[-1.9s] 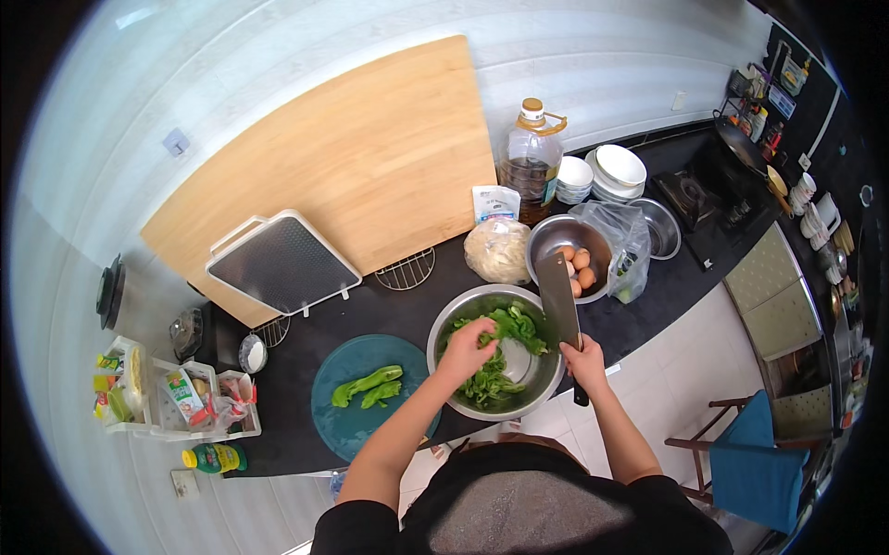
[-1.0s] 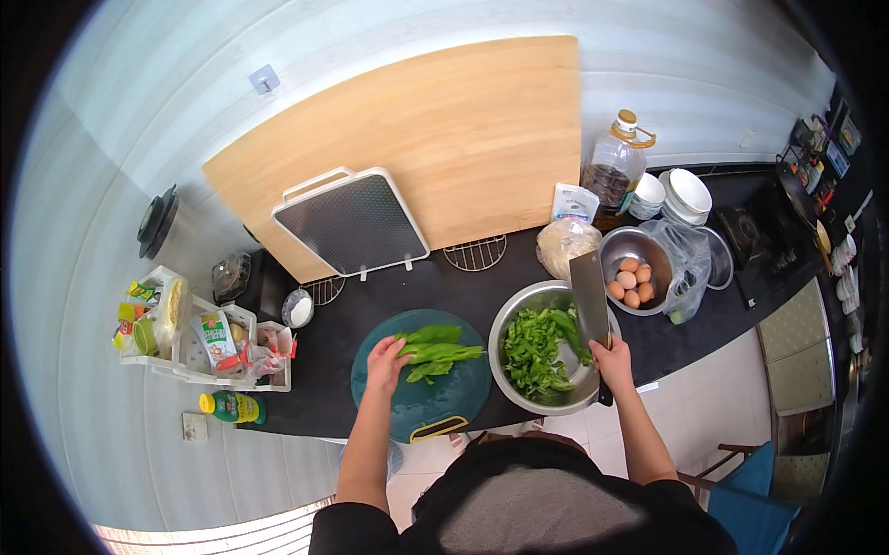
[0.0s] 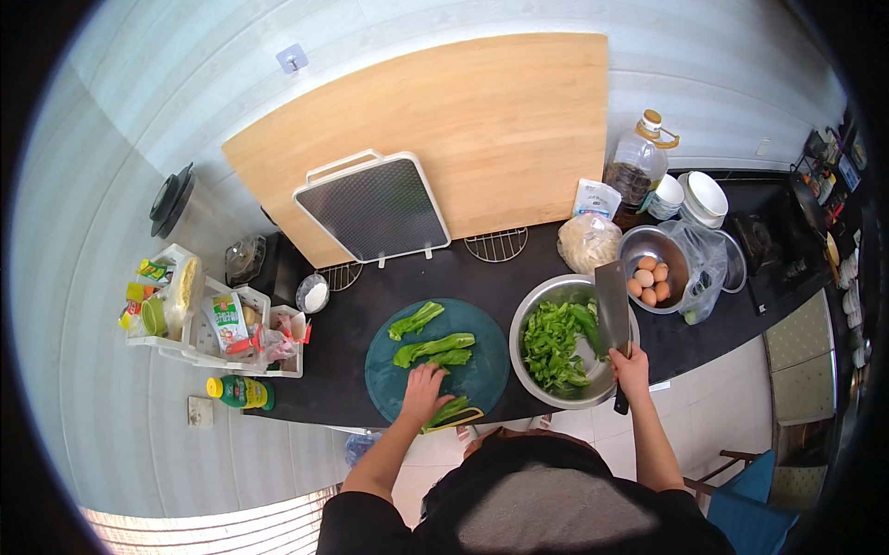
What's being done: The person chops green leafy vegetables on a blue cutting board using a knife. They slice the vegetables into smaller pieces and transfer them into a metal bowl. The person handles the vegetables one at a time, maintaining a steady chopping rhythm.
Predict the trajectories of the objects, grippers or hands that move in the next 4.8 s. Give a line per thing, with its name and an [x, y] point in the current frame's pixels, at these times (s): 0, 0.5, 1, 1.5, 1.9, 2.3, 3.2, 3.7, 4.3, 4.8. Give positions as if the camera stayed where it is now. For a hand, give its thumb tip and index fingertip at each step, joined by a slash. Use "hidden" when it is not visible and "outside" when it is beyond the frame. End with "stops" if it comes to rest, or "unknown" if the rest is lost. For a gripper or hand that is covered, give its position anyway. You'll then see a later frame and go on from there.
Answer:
steel cleaver with black handle: [613, 318] [602, 310] [628, 313] [648, 326] [639, 315] [618, 303] [615, 318] [629, 323] [640, 323] [623, 316]
slender green pepper half: [447, 409] [428, 386] [434, 395] stops
long green pepper with pale end: hidden hidden hidden [592, 333] [598, 318] [510, 311] [437, 358] [428, 359] stops
curved green pepper piece: hidden hidden hidden hidden hidden hidden hidden hidden [589, 353] [543, 325]
left hand: [456, 403]/[444, 372] [442, 392]/[440, 380] [530, 345]/[532, 336] [593, 352]/[598, 347] [590, 324]/[593, 307] [491, 294]/[489, 290] [413, 346]/[399, 342] [517, 352]/[517, 343] [587, 362]/[584, 353] [529, 312]/[529, 317]
right hand: [612, 349]/[615, 357] [603, 342]/[607, 347] [626, 345]/[629, 352] [642, 360]/[644, 366] [637, 348]/[639, 352] [619, 339]/[621, 343] [615, 353]/[619, 360] [627, 353]/[629, 359] [636, 356]/[638, 362] [623, 348]/[625, 354]

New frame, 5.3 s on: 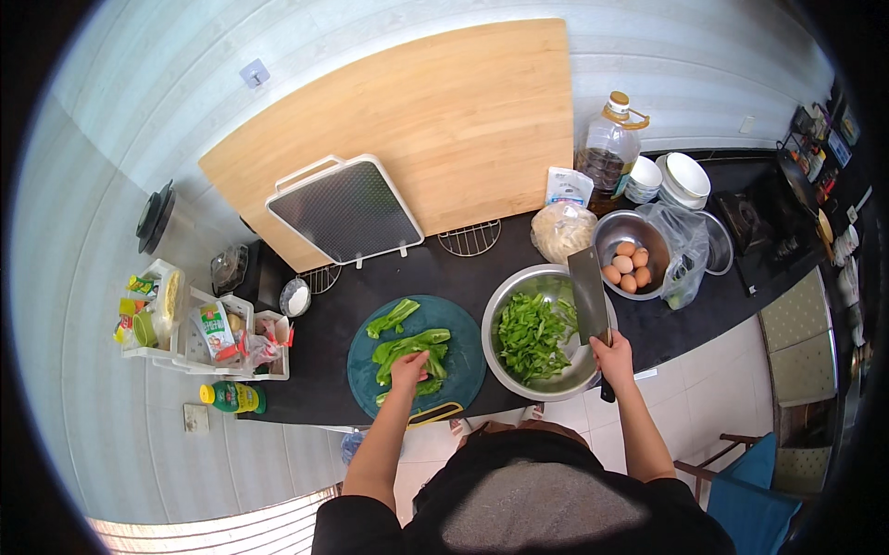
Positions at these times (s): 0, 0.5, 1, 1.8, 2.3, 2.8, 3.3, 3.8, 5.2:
steel cleaver with black handle: [590, 305] [600, 307] [623, 317] [594, 304] [599, 305] [611, 309] [606, 310] [590, 308] [614, 314]
small green pepper piece: [565, 314] [565, 314] [565, 314] [509, 317] [431, 333] [455, 322] stops
left hand: [426, 352]/[423, 356] [515, 346]/[518, 335] [562, 329]/[573, 317] [510, 322]/[504, 319] [421, 333]/[420, 322] [557, 322]/[567, 311] [545, 331]/[539, 323] [528, 340]/[512, 307] [548, 326]/[542, 314]
right hand: [592, 339]/[597, 346] [601, 340]/[605, 347] [621, 353]/[624, 360] [598, 339]/[601, 343] [602, 340]/[604, 344] [612, 345]/[615, 353] [609, 345]/[609, 351] [593, 344]/[596, 348] [617, 350]/[619, 356]

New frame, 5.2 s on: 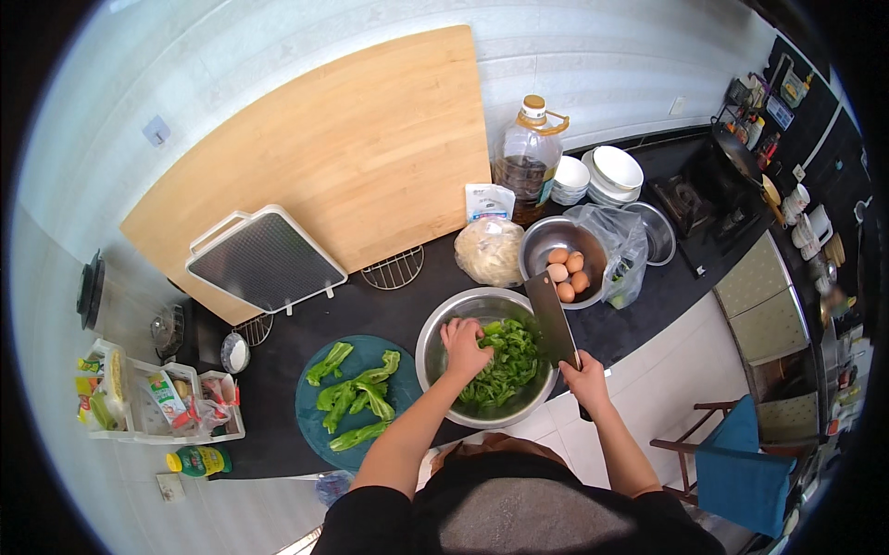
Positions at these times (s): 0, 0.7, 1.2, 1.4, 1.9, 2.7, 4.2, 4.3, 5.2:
steel cleaver with black handle: [553, 327] [534, 325] [537, 327] [542, 329] [551, 329] [534, 323] [386, 397] [386, 397] [381, 422]
broad green pepper piece: [482, 337] [414, 335] [351, 364] stops
left hand: [487, 348]/[479, 337] [419, 355]/[410, 345] [372, 362]/[367, 342] [468, 384]/[481, 377] [470, 344]/[483, 331] [467, 356]/[465, 340] [346, 433]/[344, 421] [347, 435]/[345, 423] [355, 436]/[356, 420]
right hand: [562, 364]/[566, 369] [545, 361]/[550, 366] [549, 362]/[555, 368] [554, 362]/[558, 367] [562, 365]/[565, 370] [549, 360]/[554, 364] [413, 415]/[420, 410] [413, 415]/[420, 410] [414, 433]/[419, 429]

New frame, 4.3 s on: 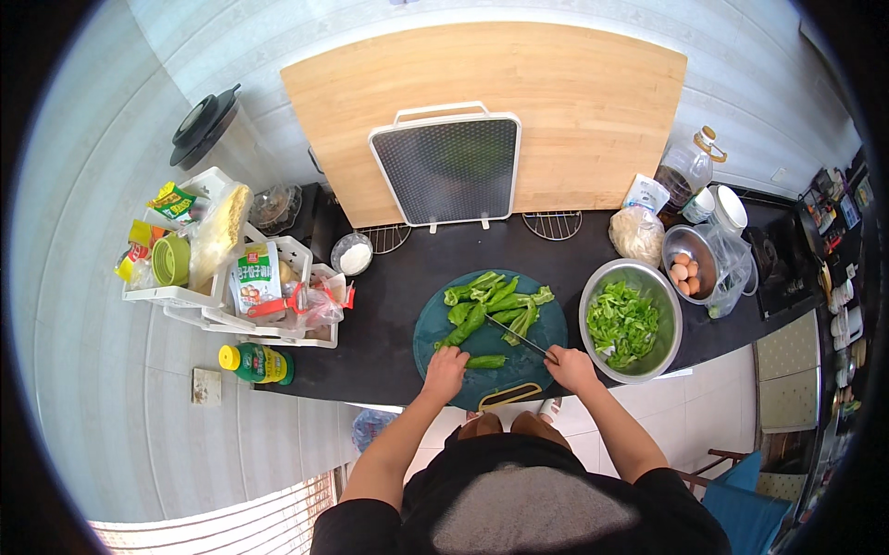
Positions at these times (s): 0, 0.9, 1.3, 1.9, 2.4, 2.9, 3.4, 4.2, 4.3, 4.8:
steel cleaver with black handle: [522, 339] [506, 363] [509, 365] [486, 359] [490, 358] [496, 363] [483, 359] [497, 367] [491, 365] [486, 351]
left hand: [462, 371]/[467, 357] [469, 374]/[477, 357] [454, 353]/[461, 334] [464, 379]/[470, 365] [467, 380]/[468, 369] [473, 383]/[475, 375] stops
right hand: [546, 361]/[552, 358] [539, 380]/[545, 377] [538, 381]/[543, 379] [524, 374]/[527, 372] [523, 371]/[527, 369] [529, 381]/[535, 381] [517, 379]/[521, 377] [533, 382]/[537, 381] [526, 382]/[529, 379] [519, 374]/[527, 375]

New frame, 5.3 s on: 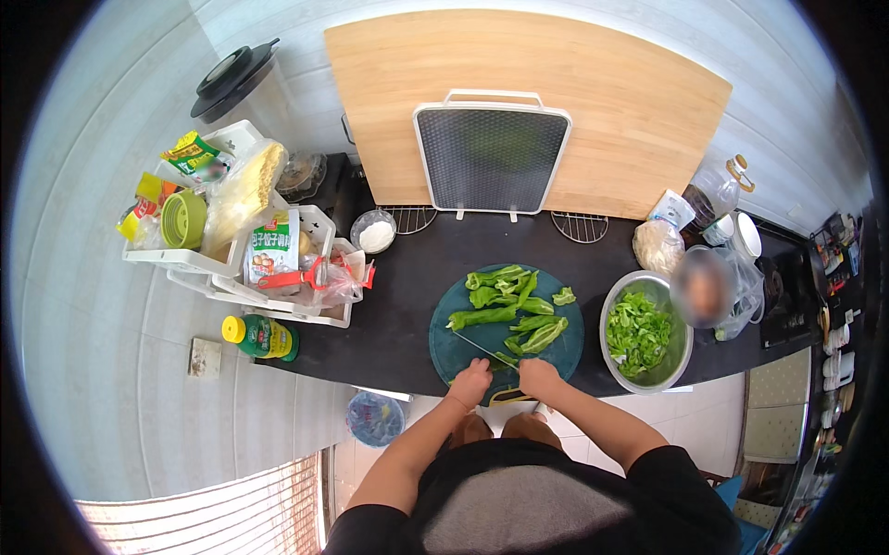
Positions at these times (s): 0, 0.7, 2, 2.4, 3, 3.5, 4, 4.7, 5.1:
steel cleaver with black handle: [488, 352] [464, 351] [487, 356] [500, 346] [485, 362] [494, 362] [491, 362] [471, 356] [496, 349]
left hand: [485, 380]/[485, 378] [484, 381]/[483, 381] [488, 380]/[486, 379] [483, 383]/[484, 367] [476, 377]/[479, 371] [473, 374]/[476, 371] [476, 371]/[473, 371] [473, 371]/[473, 370] [475, 370]/[469, 361]
right hand: [523, 374]/[525, 374] [507, 370]/[508, 366] [522, 375]/[527, 372] [529, 372]/[535, 372] [521, 381]/[525, 381] [529, 381]/[531, 377] [523, 384]/[529, 385] [510, 378]/[512, 373] [525, 377]/[531, 377]

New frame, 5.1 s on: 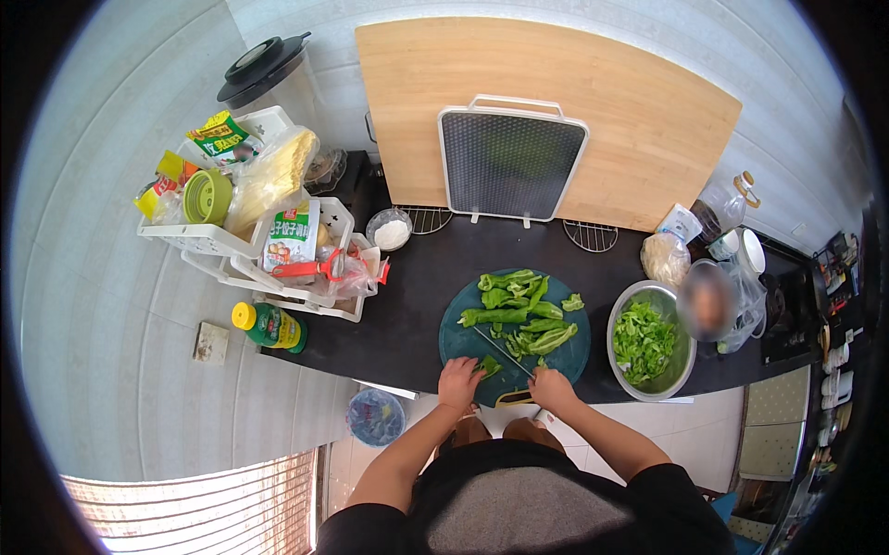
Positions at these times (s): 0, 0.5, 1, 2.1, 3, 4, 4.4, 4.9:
steel cleaver with black handle: [504, 352] [485, 365] [482, 367] [462, 358] [507, 346] [488, 352] [482, 366] [485, 348]
left hand: [482, 372]/[477, 362] [474, 388]/[480, 379] [474, 387]/[481, 378] [470, 381]/[474, 378] [476, 381]/[478, 379] [476, 378]/[478, 374] stops
right hand: [531, 380]/[537, 382] [519, 390]/[522, 389] [517, 388]/[518, 383] [500, 382]/[502, 377] [530, 375]/[534, 376] [516, 378]/[521, 378] [513, 390]/[516, 389] [509, 382]/[513, 382]

